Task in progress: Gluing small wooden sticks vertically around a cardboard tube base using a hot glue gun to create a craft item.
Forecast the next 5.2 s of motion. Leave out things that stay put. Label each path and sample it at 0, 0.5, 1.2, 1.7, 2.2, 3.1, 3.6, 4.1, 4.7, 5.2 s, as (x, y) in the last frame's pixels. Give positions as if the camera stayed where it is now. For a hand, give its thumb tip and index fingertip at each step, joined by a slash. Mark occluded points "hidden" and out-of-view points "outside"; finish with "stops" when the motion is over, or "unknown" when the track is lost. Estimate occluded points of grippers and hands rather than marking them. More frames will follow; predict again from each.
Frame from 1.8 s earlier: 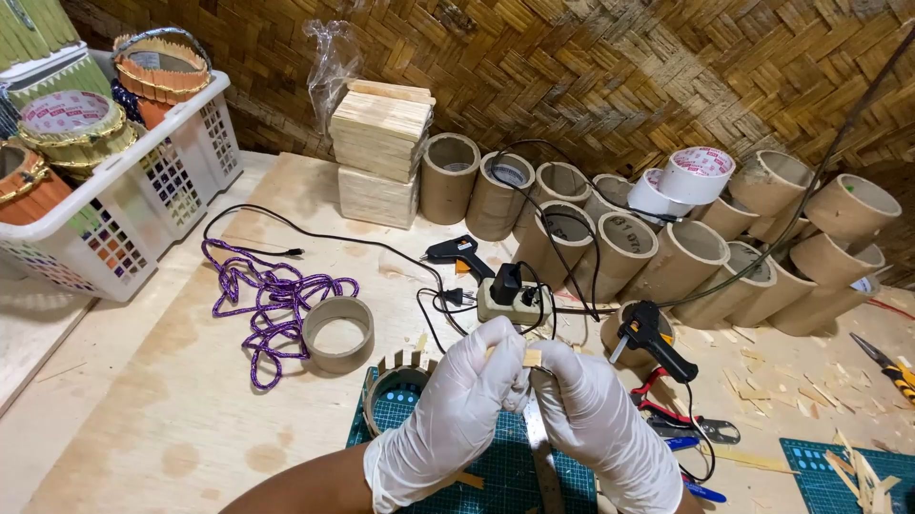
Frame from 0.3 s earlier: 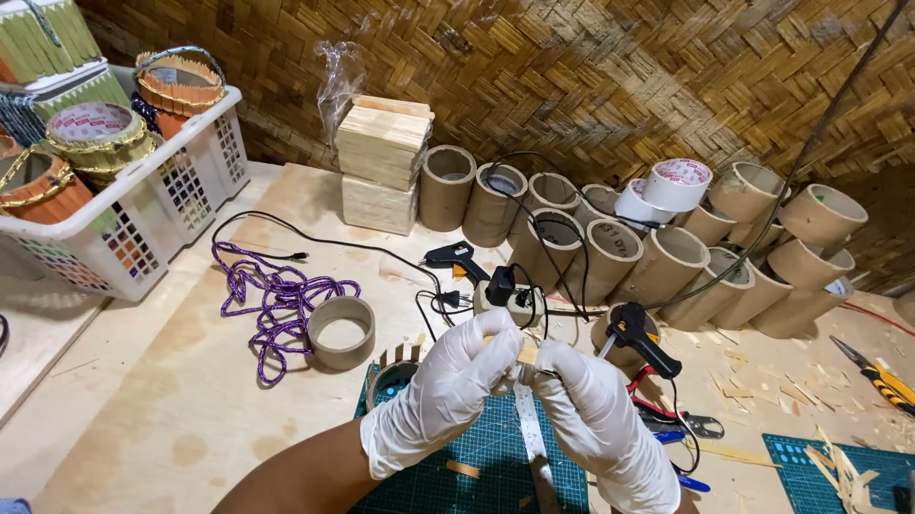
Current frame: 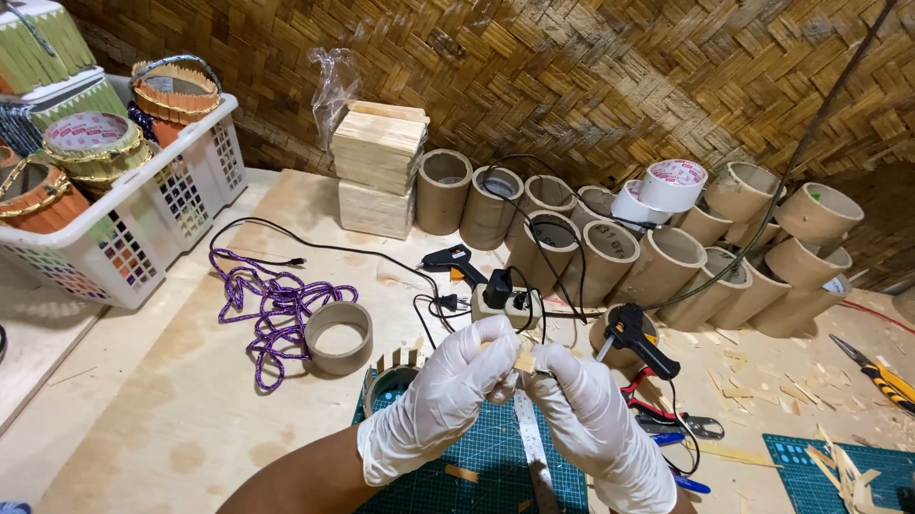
short wooden craft stick: (520, 358) (523, 362) (528, 368) (521, 357) (517, 352) (497, 332) (514, 346) (517, 353) (521, 338) (524, 340)
metal utility knife: (543, 374) (545, 379) (545, 383) (536, 374) (532, 370) (523, 353) (526, 364) (531, 368) (541, 357) (545, 360)
left hand: (517, 336)/(514, 366) (521, 335)/(522, 368) (529, 337)/(522, 375) (523, 329)/(519, 360) (518, 324)/(513, 356) (486, 316)/(490, 347) (502, 333)/(499, 356) (507, 340)/(501, 363) (513, 316)/(516, 350) (516, 319)/(523, 346)
right hand: (534, 371)/(517, 375) (537, 375)/(520, 364) (532, 380)/(510, 379) (529, 380)/(519, 330) (521, 370)/(509, 360) (537, 356)/(518, 331) (536, 366)/(512, 352) (537, 366)/(511, 358) (547, 366)/(519, 343) (549, 362)/(537, 330)

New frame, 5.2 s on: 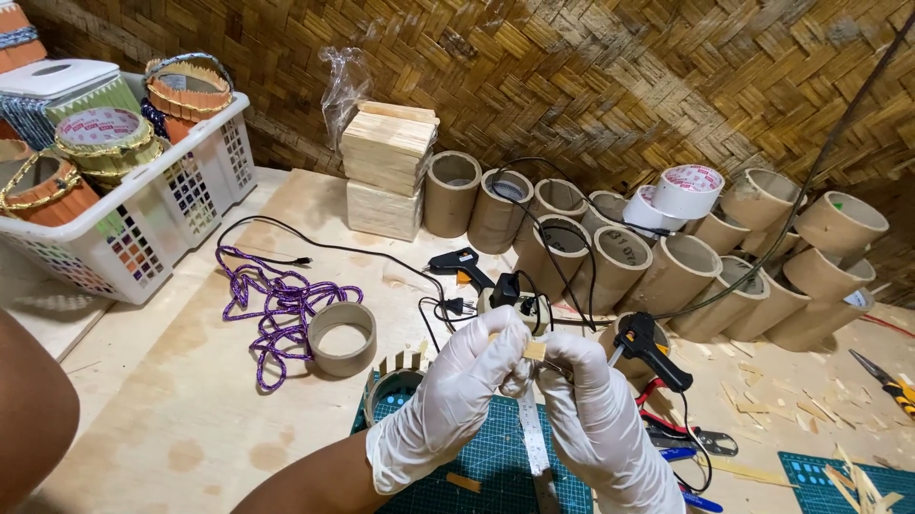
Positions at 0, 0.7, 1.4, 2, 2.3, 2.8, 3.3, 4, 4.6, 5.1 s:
short wooden craft stick: (530, 348) (532, 342) (534, 345) (534, 356) (535, 358) (532, 352) (532, 361) (527, 371) (532, 374) (521, 345)
left hand: (522, 326)/(529, 355) (521, 322)/(533, 346) (523, 327)/(535, 349) (522, 337)/(530, 362) (523, 338)/(531, 369) (523, 329)/(519, 369) (521, 333)/(516, 383) (515, 353)/(514, 384) (521, 354)/(511, 387) (506, 320)/(524, 344)
right hand: (556, 372)/(545, 339) (555, 365)/(549, 329) (555, 359)/(547, 333) (537, 365)/(522, 361) (533, 364)/(518, 364) (541, 363)/(522, 331) (541, 381)/(518, 348) (541, 394)/(528, 372) (550, 394)/(528, 382) (544, 376)/(534, 361)

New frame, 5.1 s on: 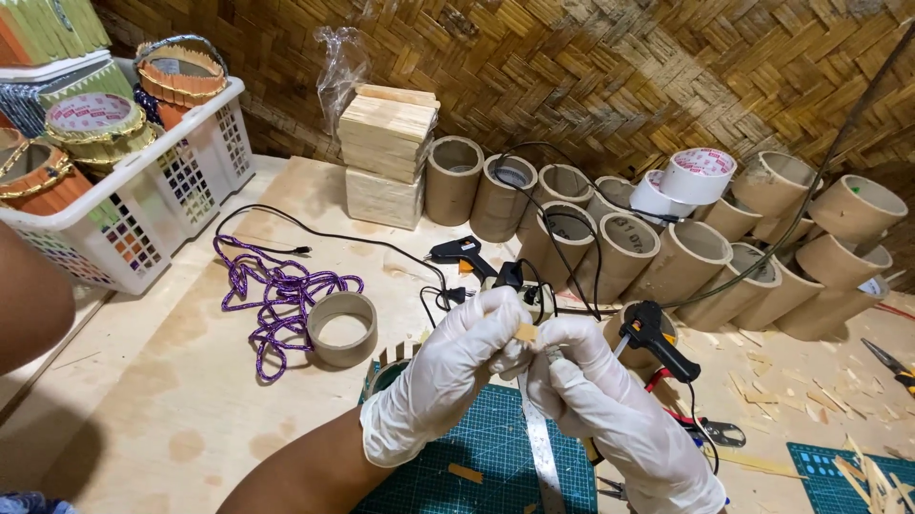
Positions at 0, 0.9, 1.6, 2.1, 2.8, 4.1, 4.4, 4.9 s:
short wooden craft stick: (523, 333) (543, 340) (537, 318) (547, 337) (550, 334) (554, 343) stops
metal utility knife: (553, 351) (583, 345) (564, 341) (573, 359) (573, 353) (573, 360) stops
left hand: (508, 307)/(526, 332) (530, 315)/(545, 342) (528, 296)/(528, 332) (542, 313)/(532, 351) (547, 309)/(542, 339) (548, 318)/(551, 351) (552, 323)/(559, 352) (556, 321)/(547, 357)
right hand: (547, 365)/(537, 349) (553, 346)/(547, 347) (587, 346)/(553, 325) (571, 360)/(557, 331) (568, 360)/(559, 325) (560, 362)/(548, 330) (562, 367)/(553, 334) (567, 365)/(559, 325)

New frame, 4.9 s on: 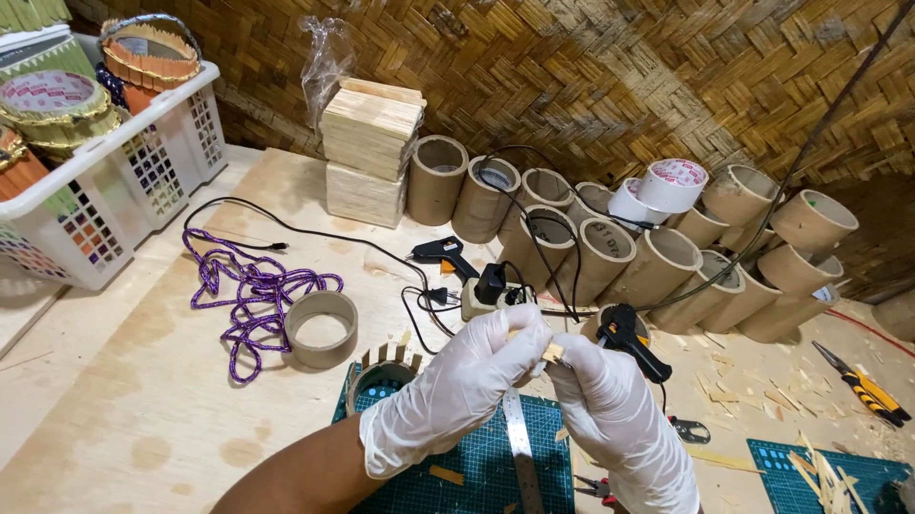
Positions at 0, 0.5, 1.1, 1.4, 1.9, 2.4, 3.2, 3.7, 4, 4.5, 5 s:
short wooden craft stick: (549, 351) (550, 365) (535, 371) (539, 371) (540, 372) (542, 375) (542, 370) (541, 367) (550, 382) (538, 373) (540, 374)
metal utility knife: (563, 367) (567, 380) (561, 377) (561, 385) (560, 387) (561, 386) (560, 380) (559, 378) (572, 395) hidden hidden
left hand: (546, 326)/(537, 361) (545, 337)/(549, 371) (531, 347)/(524, 381) (534, 345)/(527, 378) (536, 345)/(522, 378) (539, 343)/(517, 380) (542, 339)/(525, 376) (542, 340)/(537, 368) (549, 350)/(545, 391) (532, 351)/(522, 389) (532, 351)/(525, 389)
right hand: (554, 368)/(549, 330) (565, 380)/(542, 348) (562, 380)/(544, 358) (560, 386)/(545, 356) (557, 388)/(543, 355) (560, 388)/(545, 354) (554, 383)/(542, 348) (551, 381)/(539, 346) (566, 398)/(531, 409) (577, 389)/(553, 377) (558, 383)/(550, 362)

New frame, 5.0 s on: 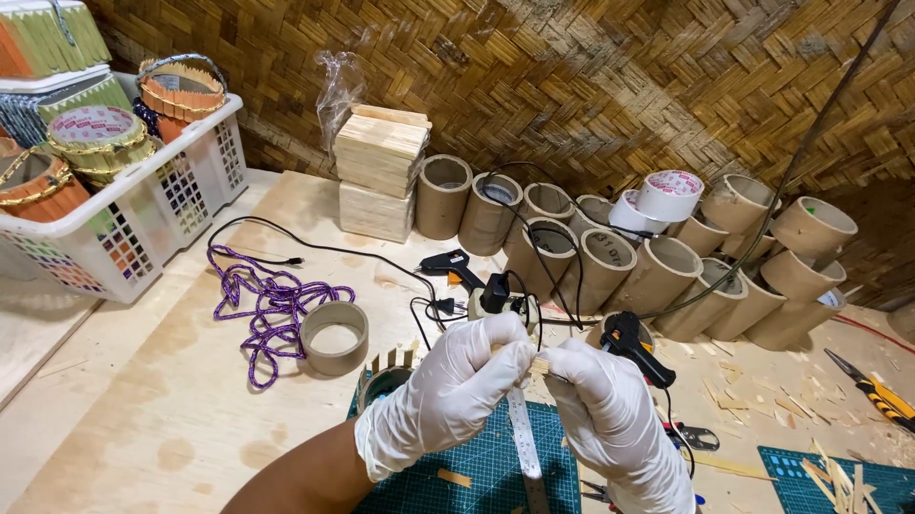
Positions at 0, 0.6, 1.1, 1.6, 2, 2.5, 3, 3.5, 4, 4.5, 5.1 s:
metal utility knife: hidden hidden (561, 375) (563, 379) (559, 376) (561, 383) (563, 388) (560, 389) (580, 385) (588, 379) (587, 361)
left hand: (526, 342)/(521, 378) (531, 341)/(524, 375) (536, 342)/(532, 380) (531, 344)/(536, 376) (525, 348)/(533, 377) (531, 359)/(523, 376) (535, 367)/(524, 380) (530, 358)/(516, 386) (526, 339)/(517, 374) (545, 353)/(538, 385) (539, 343)/(564, 353)
right hand: (555, 376)/(546, 355) (559, 360)/(534, 345) (556, 382)/(529, 370) (558, 383)/(539, 360) (559, 393)/(537, 357) (559, 393)/(536, 371) (563, 399)/(534, 374) (558, 399)/(533, 381) (568, 389)/(547, 359) (552, 381)/(553, 381) (557, 368)/(553, 366)

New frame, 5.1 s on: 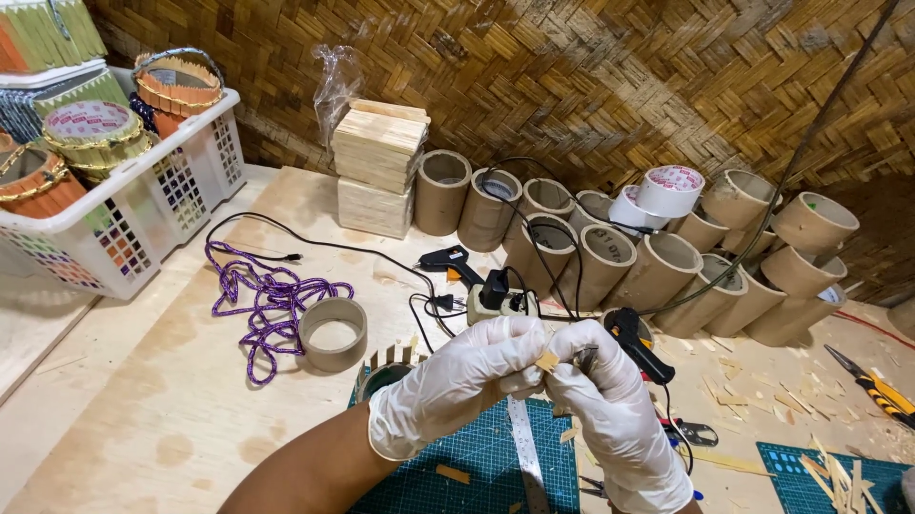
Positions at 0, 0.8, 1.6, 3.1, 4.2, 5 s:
short wooden craft stick: (545, 360) (555, 337) (518, 295) (544, 379) (530, 381) (509, 354)
metal utility knife: (585, 357) (601, 366) (566, 395) (576, 390) (580, 412) hidden
left hand: (537, 339)/(561, 349) (543, 340)/(563, 326) (520, 300)/(518, 297) (544, 363)/(526, 402) (553, 383)/(539, 407) (533, 352)/(527, 371)
right hand: (555, 364)/(550, 362) (556, 358)/(560, 348) (542, 368)/(531, 362) (559, 402)/(534, 389) (586, 365)/(584, 392) (590, 403)/(586, 431)

